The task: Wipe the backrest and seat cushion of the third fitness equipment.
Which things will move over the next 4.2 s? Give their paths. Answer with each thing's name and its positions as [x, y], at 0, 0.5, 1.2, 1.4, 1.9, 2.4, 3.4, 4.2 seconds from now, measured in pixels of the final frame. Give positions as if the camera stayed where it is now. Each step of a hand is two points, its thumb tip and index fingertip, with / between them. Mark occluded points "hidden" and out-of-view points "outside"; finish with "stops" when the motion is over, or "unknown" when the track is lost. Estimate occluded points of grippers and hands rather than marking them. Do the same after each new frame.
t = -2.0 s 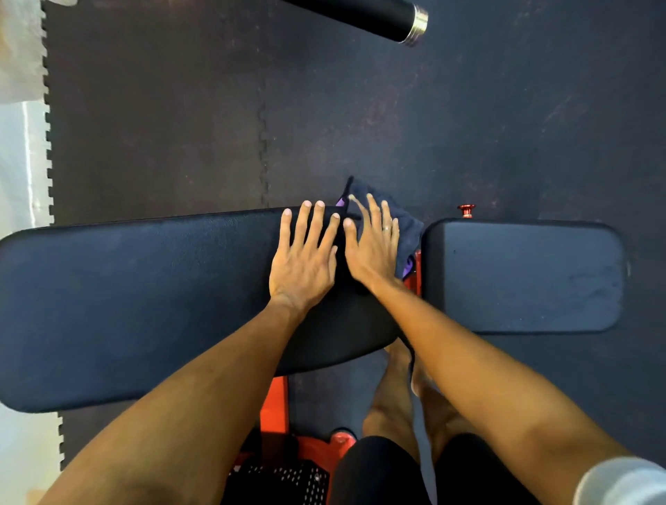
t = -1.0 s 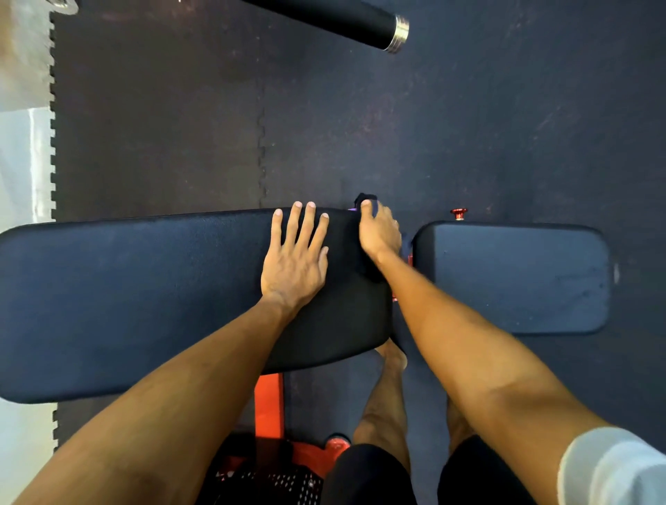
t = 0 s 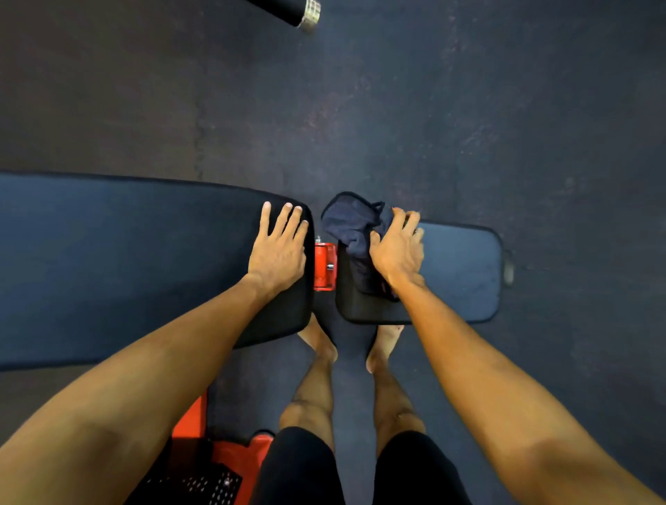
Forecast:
dark blue and purple cleaning cloth: [360, 235] [360, 234] [379, 234] [384, 239] [397, 242] [367, 243] [379, 243] [354, 273]
left hand: [303, 247]/[302, 218] [325, 248]/[317, 222] [323, 247]/[316, 223] [323, 248]/[318, 222] [322, 248]/[315, 223] [322, 246]/[314, 223] [321, 250]/[315, 224] [318, 294]/[318, 261]
right hand: [375, 237]/[395, 212] [328, 246]/[338, 232] [327, 243]/[332, 232] [345, 263]/[339, 246] [386, 237]/[393, 214] [357, 230]/[361, 215] [365, 251]/[366, 222] [346, 310]/[344, 281]

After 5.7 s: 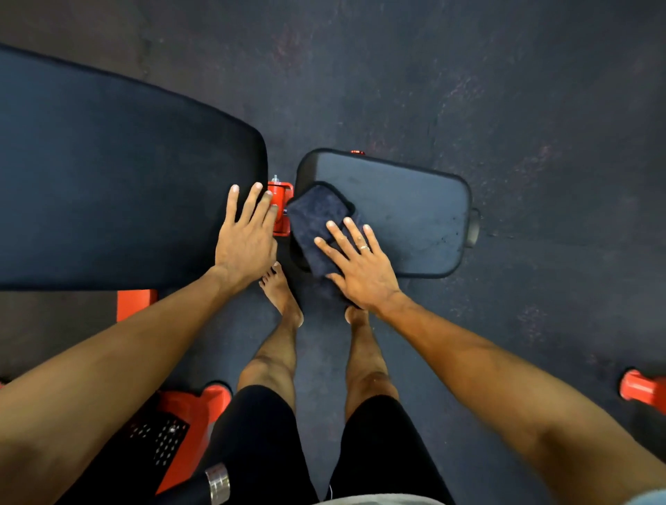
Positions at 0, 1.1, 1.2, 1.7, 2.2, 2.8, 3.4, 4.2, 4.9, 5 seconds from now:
dark blue and purple cleaning cloth: [325, 227] [393, 192] [373, 207] [399, 185] [408, 191] [430, 207] [442, 195] [450, 219] [444, 232] [444, 239]
left hand: [268, 232]/[267, 200] [342, 245]/[330, 213] [341, 246]/[329, 213] [346, 238]/[333, 208] [357, 205]/[353, 172] [359, 203]/[351, 169] [383, 210]/[383, 178] [400, 216]/[403, 184] stops
right hand: [331, 272]/[325, 235] [385, 219]/[386, 182] [375, 242]/[372, 204] [389, 218]/[391, 173] [404, 191]/[408, 158] [431, 181]/[446, 165] [433, 223]/[438, 187] [459, 189]/[478, 180] [460, 203]/[475, 210] [464, 213]/[476, 219]

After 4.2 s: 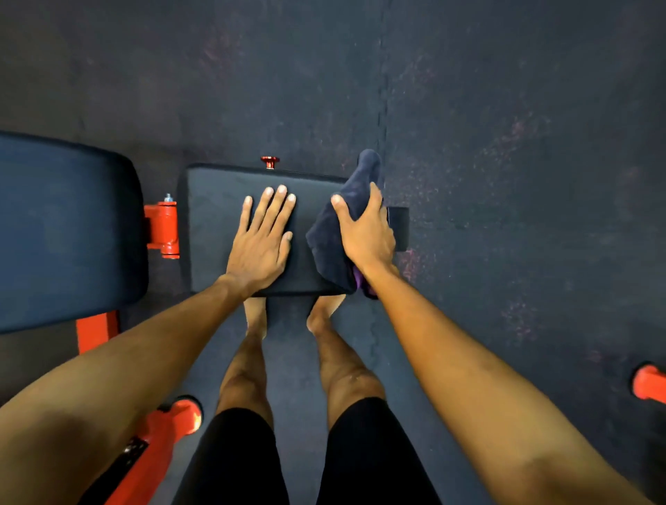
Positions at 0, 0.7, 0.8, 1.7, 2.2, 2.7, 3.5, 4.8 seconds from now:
dark blue and purple cleaning cloth: [339, 231] [334, 246] [334, 254] [306, 279] [283, 265] [258, 229] [231, 191] [637, 316]
left hand: [284, 232]/[284, 196] [284, 233]/[285, 197] [285, 234]/[286, 198] [250, 242]/[259, 210] [212, 245]/[215, 212] [200, 251]/[198, 216] [205, 249]/[195, 215] [569, 217]/[558, 182]
right hand: [338, 198]/[373, 184] [340, 215]/[374, 218] [345, 226]/[375, 228] [340, 272]/[360, 295] [241, 274]/[277, 263] [224, 249]/[240, 218] [218, 223]/[218, 189] outside

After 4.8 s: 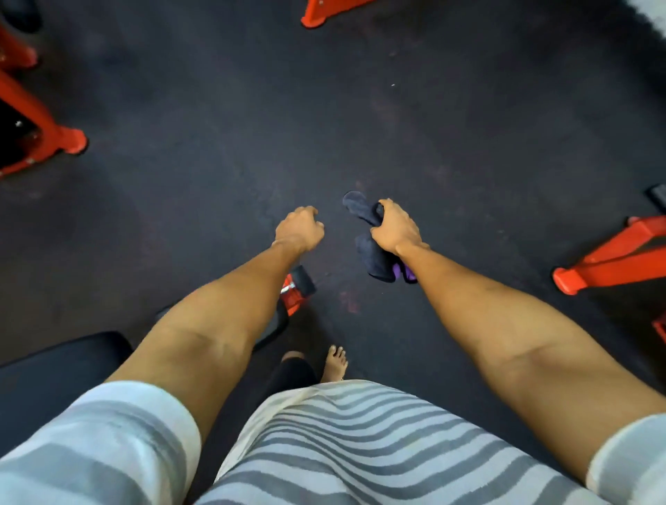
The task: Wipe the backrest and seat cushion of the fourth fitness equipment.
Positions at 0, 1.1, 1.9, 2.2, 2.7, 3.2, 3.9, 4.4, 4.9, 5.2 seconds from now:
dark blue and purple cleaning cloth: [375, 242] [592, 56] outside outside outside outside outside outside outside outside
left hand: [316, 223]/[313, 212] outside outside outside outside outside outside outside outside outside
right hand: [378, 230]/[379, 209] [617, 29]/[636, 16] outside outside outside outside outside outside outside outside

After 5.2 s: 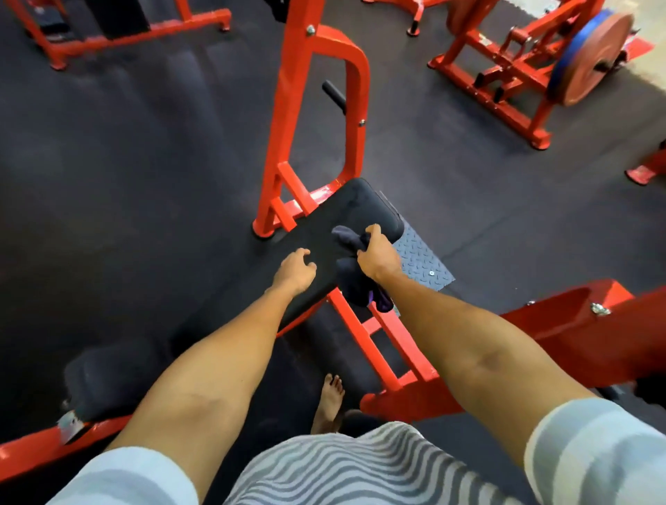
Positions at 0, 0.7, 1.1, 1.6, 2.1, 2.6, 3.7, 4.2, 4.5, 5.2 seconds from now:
dark blue and purple cleaning cloth: [358, 271] [364, 209] [359, 197] [373, 208] [361, 184] [377, 192] [348, 240] [326, 212] [345, 248] [363, 229]
left hand: [311, 265]/[307, 253] [331, 217]/[330, 201] [333, 205]/[331, 194] [333, 206]/[330, 196] [333, 206]/[330, 195] [334, 206]/[331, 195] [307, 236]/[299, 227] [308, 235]/[300, 226] [307, 237]/[298, 226] [310, 253]/[299, 241]
right hand: [362, 253]/[366, 236] [362, 206]/[373, 203] [349, 208]/[355, 193] [367, 224]/[374, 212] [353, 181]/[367, 174] [362, 194]/[379, 185] [347, 255]/[338, 237] [314, 221]/[313, 207] [348, 267]/[335, 251] [366, 242]/[362, 231]

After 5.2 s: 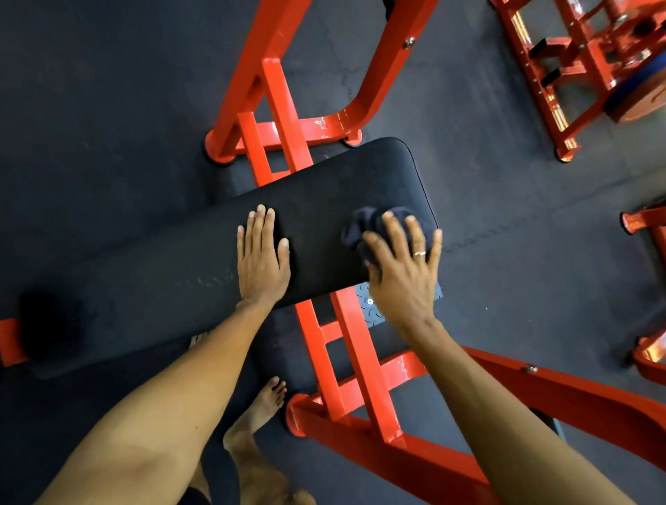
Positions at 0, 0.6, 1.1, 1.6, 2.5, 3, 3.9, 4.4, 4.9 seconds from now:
dark blue and purple cleaning cloth: [378, 233] [389, 245] [370, 262] [342, 260] [321, 255] [311, 234] [257, 198] [284, 181] [219, 202]
left hand: [278, 240]/[264, 213] [278, 242]/[265, 214] [278, 241]/[265, 214] [265, 251]/[257, 224] [257, 251]/[249, 226] [223, 223]/[209, 207] [220, 225]/[208, 205] [217, 227]/[203, 207] [214, 229]/[198, 209]
right hand: [376, 257]/[375, 236] [385, 271]/[386, 246] [390, 286]/[357, 259] [348, 279]/[316, 258] [301, 278]/[290, 258] [300, 269]/[285, 241] [253, 218]/[237, 193] [278, 196]/[266, 173] [224, 218]/[217, 194]

